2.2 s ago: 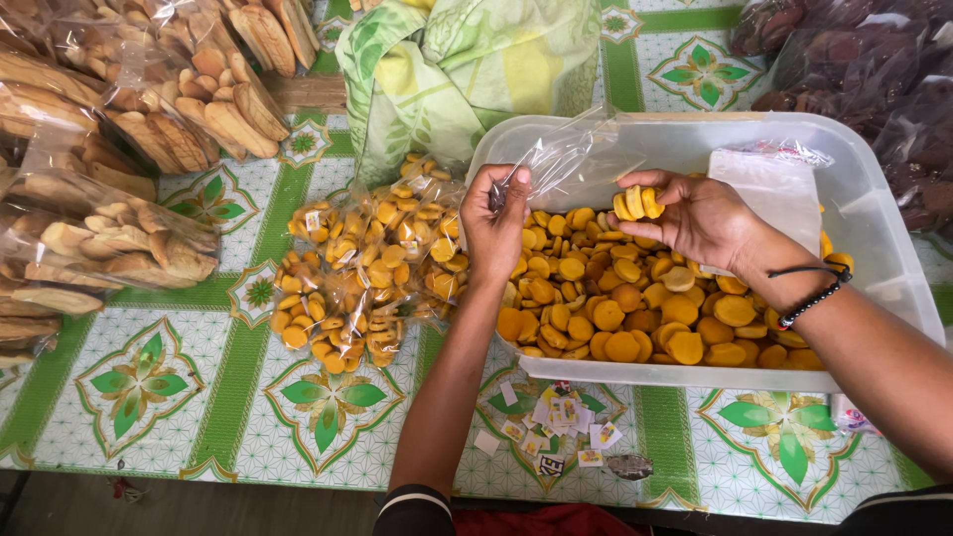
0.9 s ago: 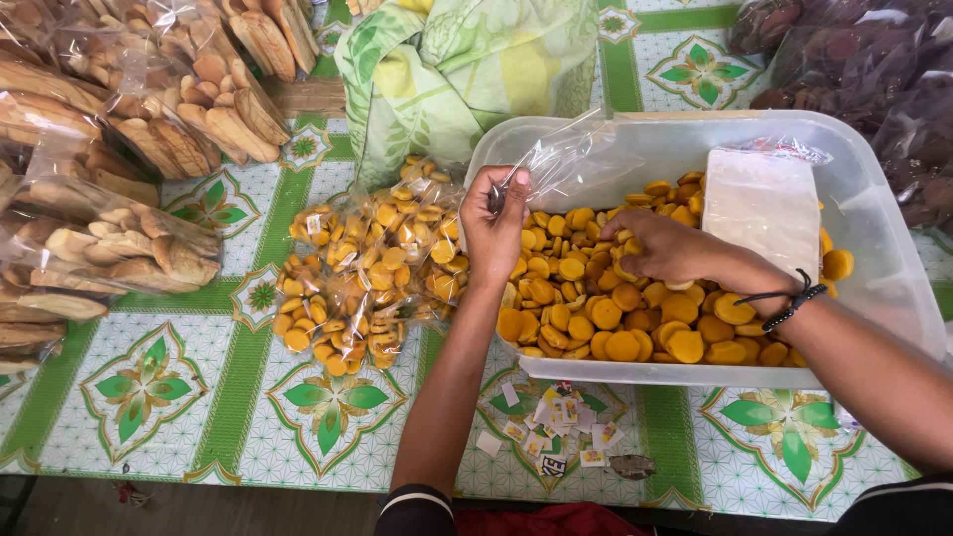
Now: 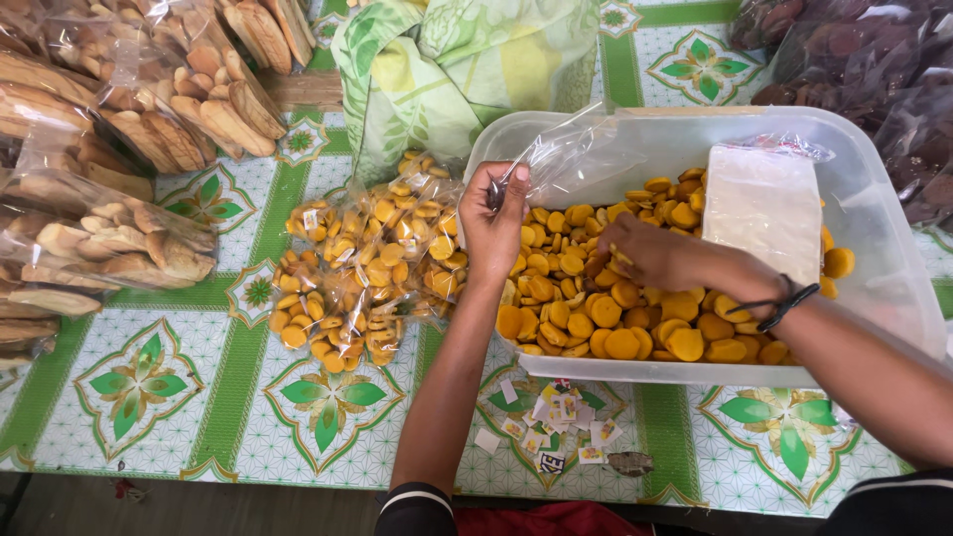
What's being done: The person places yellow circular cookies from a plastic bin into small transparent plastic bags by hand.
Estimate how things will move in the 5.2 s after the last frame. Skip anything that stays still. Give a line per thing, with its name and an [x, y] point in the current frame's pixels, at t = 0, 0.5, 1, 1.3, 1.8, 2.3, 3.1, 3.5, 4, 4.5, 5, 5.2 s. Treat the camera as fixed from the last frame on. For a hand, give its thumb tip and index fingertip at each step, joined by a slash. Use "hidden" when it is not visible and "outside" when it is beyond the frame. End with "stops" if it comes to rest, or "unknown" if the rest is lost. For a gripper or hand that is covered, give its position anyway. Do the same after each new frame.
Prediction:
small transparent plastic bag: [549, 153] [555, 155] [550, 157] [551, 153] [559, 155] [589, 153] [574, 188] [562, 186] [563, 156] [517, 202] [505, 196] [508, 196]
handful of yellow cookies: [619, 262] [631, 244] [592, 250] [610, 213] [652, 125] [673, 118] [613, 150] [588, 157] [573, 153] [516, 214] [504, 220] [507, 219]
left hand: [525, 170]/[523, 178] [525, 173]/[525, 181] [525, 173]/[524, 181] [524, 171]/[525, 175] [527, 175]/[529, 176] [528, 174]/[538, 173] [552, 196]/[552, 191] [534, 186]/[541, 186] [525, 190]/[533, 166] [483, 181]/[502, 150] [471, 184]/[500, 160] [475, 184]/[505, 161]
right hand: [614, 270]/[602, 251] [622, 273]/[594, 252] [588, 270]/[568, 254] [570, 275]/[556, 264] [642, 146]/[631, 124] [648, 144]/[645, 115] [596, 157]/[582, 148] [562, 146]/[563, 153] [590, 129]/[592, 129] [625, 60]/[620, 58] [516, 265]/[511, 250] [520, 276]/[514, 260]

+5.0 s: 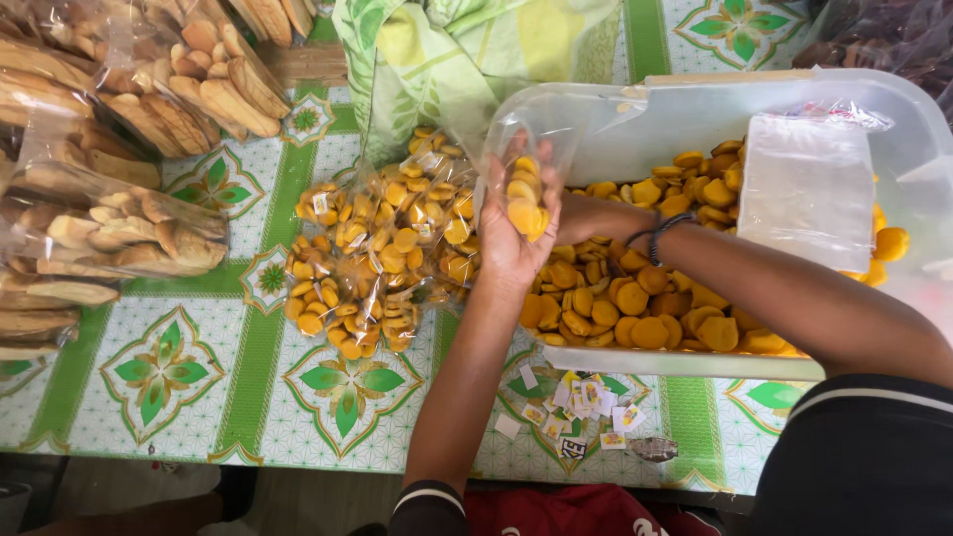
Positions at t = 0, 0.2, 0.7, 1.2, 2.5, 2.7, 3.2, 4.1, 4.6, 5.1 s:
small transparent plastic bag: [526, 171] [529, 171] [534, 178] [565, 170] [562, 165] [565, 164] [562, 163] [532, 178] [553, 176] [559, 162]
handful of yellow cookies: [524, 198] [528, 196] [532, 205] [546, 204] [543, 205] [546, 202] [543, 204] [536, 215] [552, 201] [548, 200]
handful of yellow cookies: hidden hidden [621, 212] [667, 164] hidden hidden [719, 32] [537, 164] [563, 151] [559, 148]
left hand: [489, 159]/[520, 132] [493, 159]/[526, 132] [499, 162]/[532, 143] [516, 163]/[548, 159] [513, 159]/[546, 156] [518, 160]/[551, 157] [513, 160]/[544, 159] [502, 154]/[552, 151] [523, 164]/[557, 154] [521, 162]/[549, 158]
right hand: [534, 243]/[529, 227] [539, 255]/[533, 237] [630, 190]/[599, 184] [692, 124]/[650, 134] [580, 201]/[565, 184] [575, 204]/[557, 185] [666, 79]/[655, 55] [556, 170]/[535, 114] [607, 173]/[599, 118] [539, 383]/[529, 360]

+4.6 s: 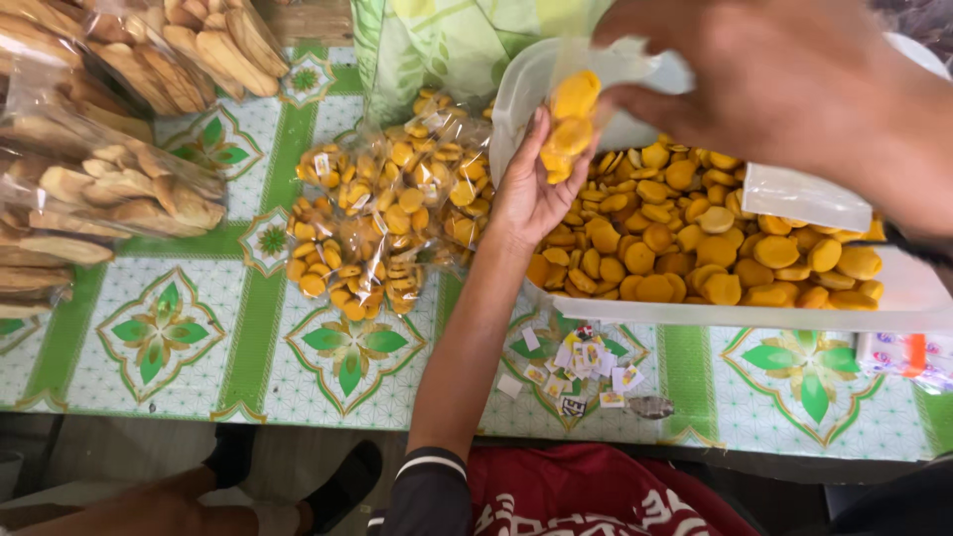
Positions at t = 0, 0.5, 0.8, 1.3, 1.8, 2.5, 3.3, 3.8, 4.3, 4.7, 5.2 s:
small transparent plastic bag: [573, 112] [575, 104] [571, 102] [577, 101] [603, 114] [590, 126] [293, 180] [277, 193] stops
small transparent plastic bag: hidden hidden hidden hidden hidden hidden hidden hidden hidden [898, 222] [751, 90]
handful of yellow cookies: [576, 97] [572, 94] [569, 94] [573, 97] [605, 112] hidden hidden hidden hidden hidden hidden
small paper label: hidden hidden hidden hidden [767, 69] [585, 104] hidden hidden hidden hidden hidden
left hand: [534, 111]/[569, 102] [532, 109]/[561, 106] [530, 108]/[558, 107] [534, 108]/[561, 108] [560, 110]/[594, 117] [554, 135]/[576, 93] [271, 178]/[263, 154] [656, 117]/[679, 106] [811, 226]/[799, 197] outside/[952, 153] [740, 68]/[745, 67]
right hand: [633, 105]/[628, 42] [545, 342]/[534, 319] [531, 337]/[521, 322] [534, 346]/[528, 330] [752, 89]/[764, 93] [620, 78]/[637, 70] [774, 53]/[791, 18] outside [906, 26]/outside [843, 68]/[847, 57] [808, 59]/[800, 61]

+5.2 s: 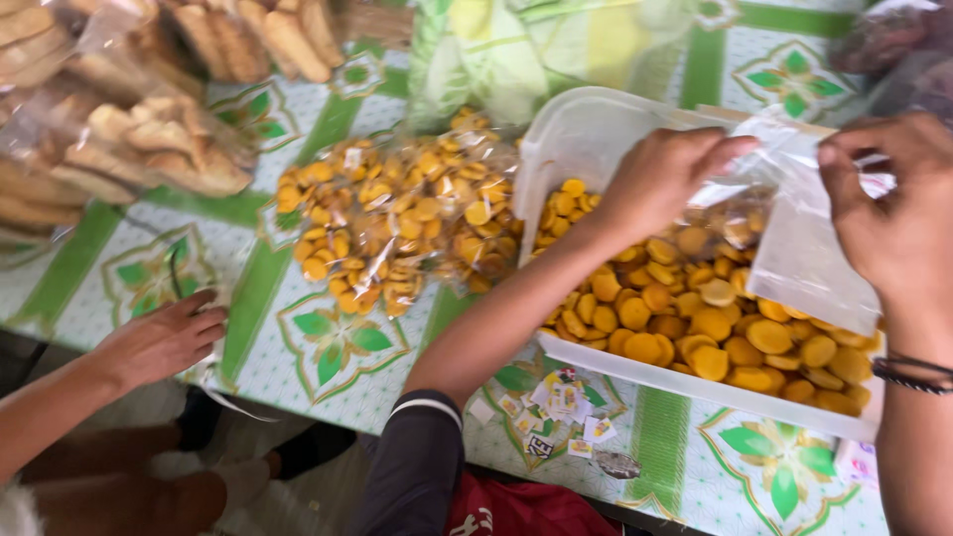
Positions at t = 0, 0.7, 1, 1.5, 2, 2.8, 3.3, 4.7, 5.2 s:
small transparent plastic bag: [759, 171] [729, 132] [686, 66] [719, 93] [722, 96] [695, 85] [727, 140] [718, 144] [707, 158]
handful of yellow cookies: hidden hidden hidden hidden hidden [775, 171] [842, 135] [814, 134] [785, 144]
left hand: [752, 150]/[758, 150] [708, 129]/[704, 118] [625, 78]/[625, 88] [652, 91]/[648, 96] [658, 93]/[652, 100] [636, 84]/[630, 97] [666, 122]/[658, 141] [664, 137]/[671, 156] [676, 142]/[707, 164]
right hand: [812, 154]/[805, 154] [859, 121]/[811, 129] [705, 232]/[695, 179] [653, 270]/[625, 243] [658, 280]/[635, 255] [769, 194]/[757, 136] [822, 157]/[835, 96] [778, 159]/[820, 103] [767, 165]/[782, 113]

